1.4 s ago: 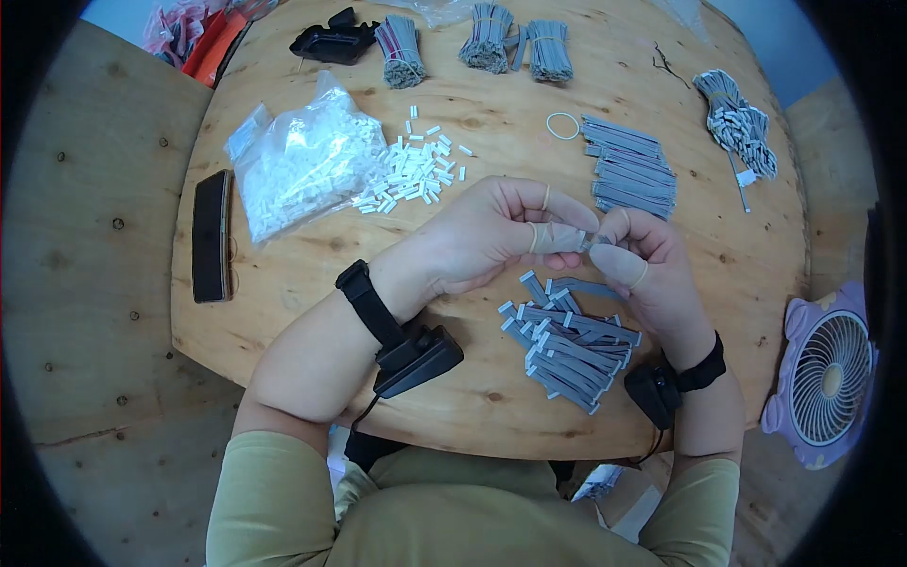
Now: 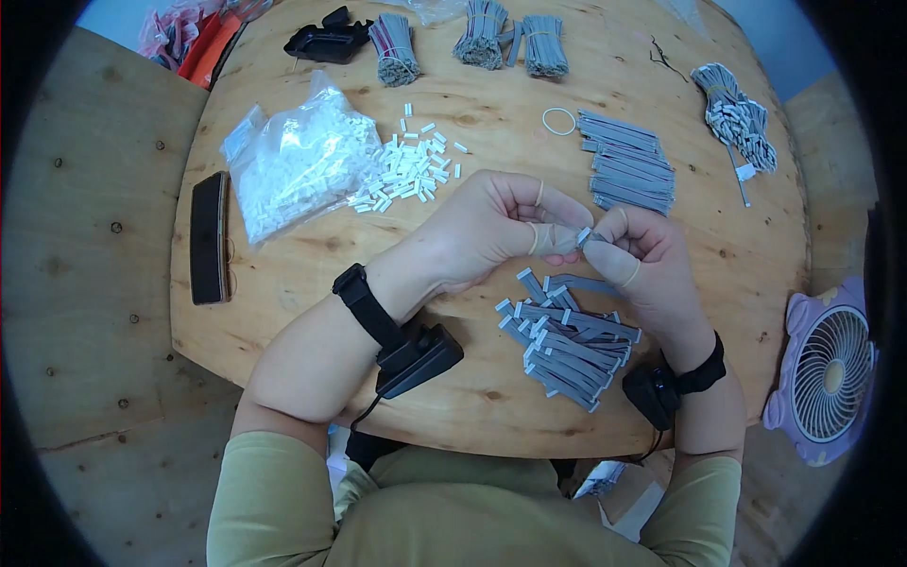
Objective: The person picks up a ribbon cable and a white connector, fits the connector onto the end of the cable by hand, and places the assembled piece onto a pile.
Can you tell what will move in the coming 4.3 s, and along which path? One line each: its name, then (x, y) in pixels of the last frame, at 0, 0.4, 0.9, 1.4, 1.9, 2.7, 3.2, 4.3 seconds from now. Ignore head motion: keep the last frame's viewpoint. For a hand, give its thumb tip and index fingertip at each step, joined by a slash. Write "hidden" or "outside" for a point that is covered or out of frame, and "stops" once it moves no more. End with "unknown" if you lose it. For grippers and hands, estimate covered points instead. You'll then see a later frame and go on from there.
grey ribbon cable: (592, 238) (595, 230) (596, 225) (595, 224) (594, 226) (579, 231) (574, 239) (586, 234)
small white connector: (584, 235) (586, 225) (587, 220) (585, 218) (584, 222) (573, 226) (565, 239) (583, 226)
left hand: (569, 236)/(582, 221) (567, 229)/(581, 212) (572, 223)/(583, 205) (572, 223)/(582, 205) (570, 226)/(581, 210) (566, 215)/(573, 211) (575, 218)/(576, 220) (570, 224)/(586, 216)
right hand: (596, 249)/(596, 248) (596, 239)/(594, 237) (595, 233)/(587, 232) (592, 232)/(584, 231) (590, 234)/(583, 230) (594, 235)/(590, 230) (590, 238)/(587, 234) (599, 240)/(603, 243)

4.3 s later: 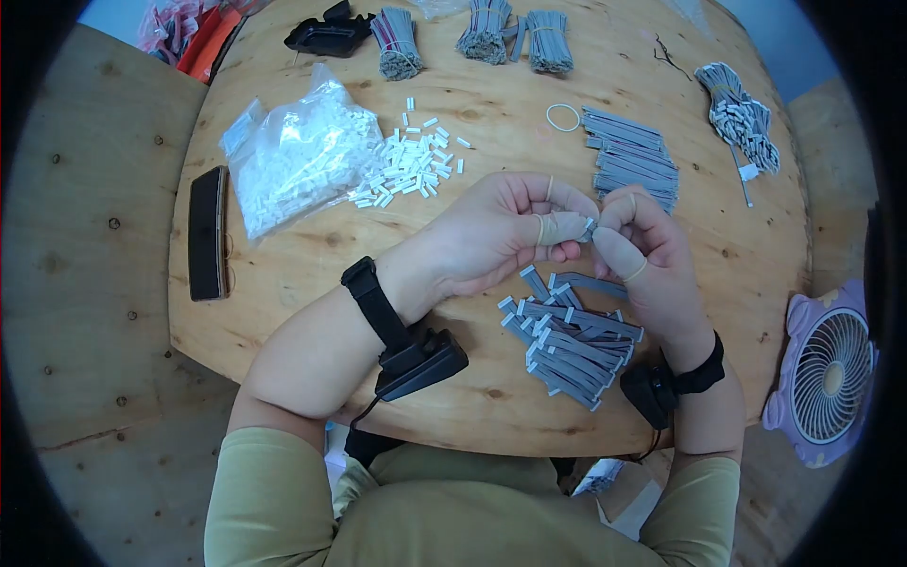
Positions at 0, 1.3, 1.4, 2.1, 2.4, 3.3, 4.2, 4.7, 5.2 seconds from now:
grey ribbon cable: (591, 232) (593, 232) (593, 231) (599, 293) (593, 288) stops
small white connector: (588, 224) (590, 227) (588, 227) (563, 261) (551, 277) stops
grey ribbon cable: hidden hidden hidden hidden (624, 209) (620, 212) (598, 234) (597, 232) (593, 229)
left hand: (575, 221)/(592, 214) (577, 232)/(591, 213) (577, 234)/(589, 217) (560, 267)/(542, 260) (522, 168)/(505, 173) (529, 187)/(525, 170) (583, 228)/(581, 226) (582, 223)/(582, 225) (579, 210)/(583, 216)
right hand: (605, 238)/(608, 241) (602, 235)/(608, 242) (601, 236)/(606, 242) (638, 213)/(645, 203) (633, 223)/(643, 211) (625, 225)/(636, 218) (599, 249)/(599, 241) (598, 253)/(596, 236) (599, 237)/(599, 234)

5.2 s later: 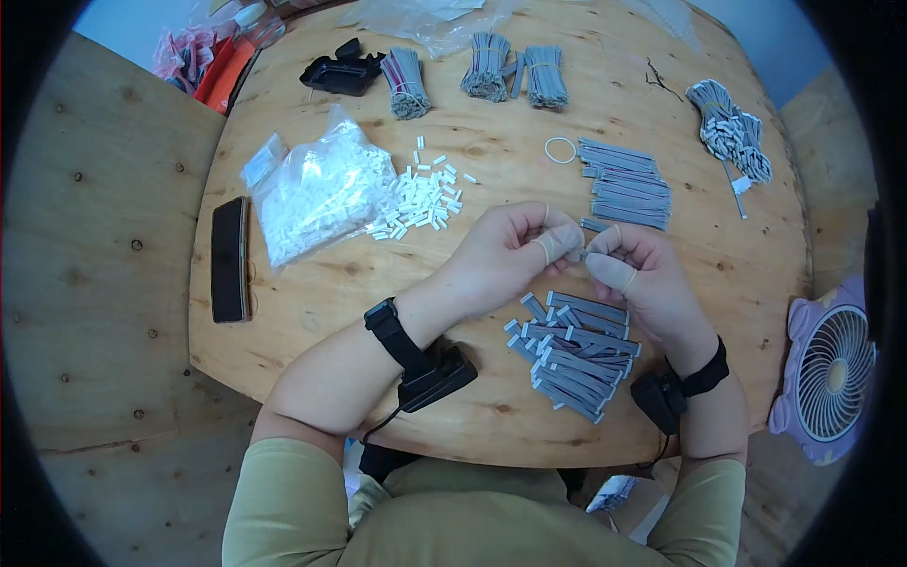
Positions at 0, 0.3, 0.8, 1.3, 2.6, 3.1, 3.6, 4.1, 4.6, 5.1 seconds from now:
left hand: (573, 238)/(578, 243) (572, 243)/(578, 234) (571, 249)/(581, 248) (573, 250)/(582, 249) (574, 249)/(583, 249) (575, 250)/(584, 250) (574, 259)/(586, 251) (575, 262)/(587, 245) (575, 263)/(587, 248) (568, 250)/(574, 245)

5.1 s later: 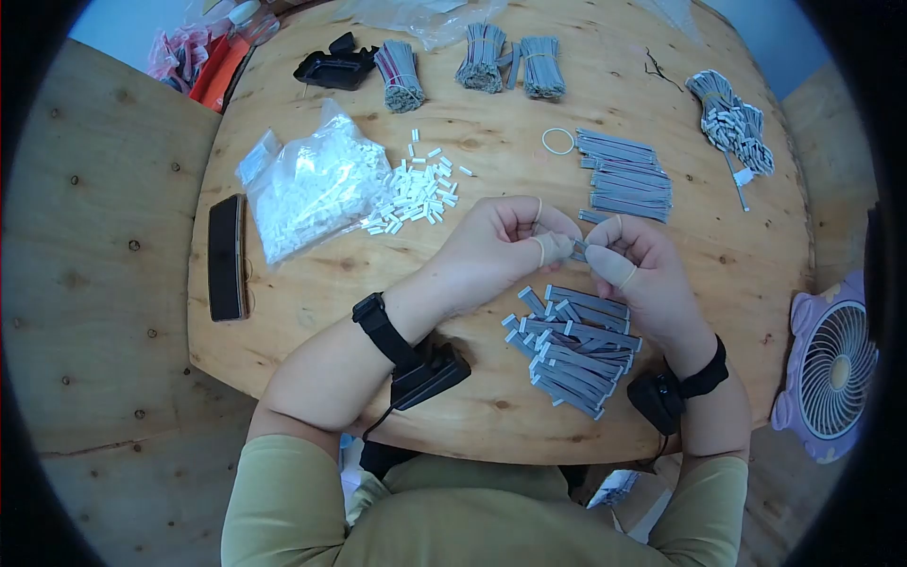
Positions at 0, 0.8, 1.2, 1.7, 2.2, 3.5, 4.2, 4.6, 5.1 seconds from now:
grey ribbon cable: (581, 251) (581, 253) (585, 244) (584, 246) (584, 243) (586, 247) (580, 253) (612, 220) (596, 233)
left hand: (566, 243)/(572, 238) (570, 235)/(576, 237) (572, 242)/(576, 234) (572, 239)/(578, 230) (567, 235)/(579, 225) (569, 248)/(583, 230) (569, 245)/(571, 240) (566, 248)/(566, 240) (564, 221)/(571, 225)
right hand: (592, 254)/(590, 250) (597, 256)/(596, 248) (590, 253)/(589, 249) (591, 252)/(589, 250) (595, 251)/(597, 250) (594, 253)/(599, 256) (585, 255)/(589, 251) (639, 215)/(635, 208) (601, 245)/(600, 243)

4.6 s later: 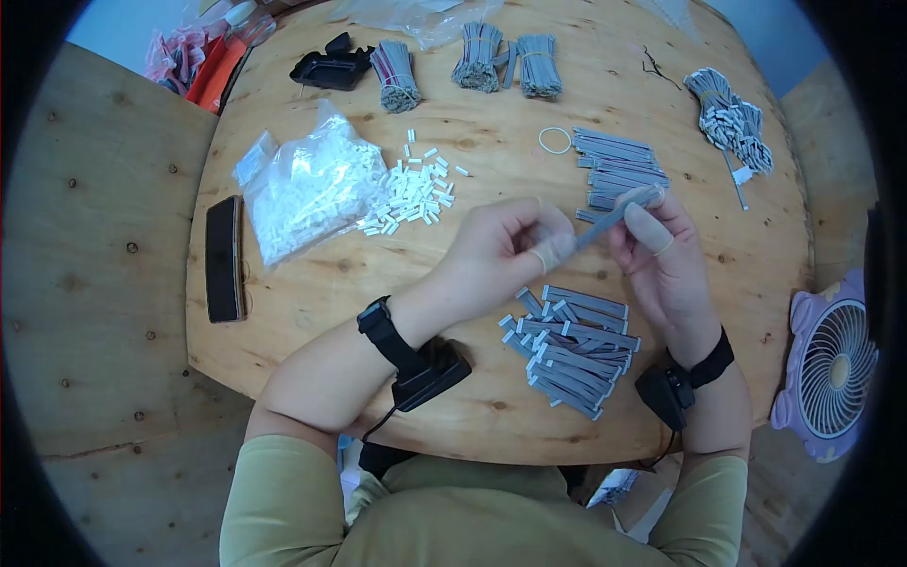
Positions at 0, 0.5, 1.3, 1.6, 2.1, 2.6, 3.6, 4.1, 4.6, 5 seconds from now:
grey ribbon cable: (609, 220) (593, 233) (585, 249) (586, 247) (583, 252) (583, 242) (596, 225) (598, 229) (576, 255) (578, 251)
small white connector: hidden hidden hidden hidden hidden hidden hidden (545, 209) (565, 242) (567, 245)
left hand: (563, 248)/(563, 240) (560, 221)/(568, 225) (560, 226)/(571, 242) unknown
right hand: (636, 214)/(633, 207) (599, 244)/(597, 243) (591, 261)/(595, 258) (592, 261)/(596, 259) (590, 265)/(594, 262) (589, 251)/(589, 248) (596, 234)/(601, 240) (596, 241)/(600, 245) (582, 262)/(588, 260) (581, 265)/(585, 260)

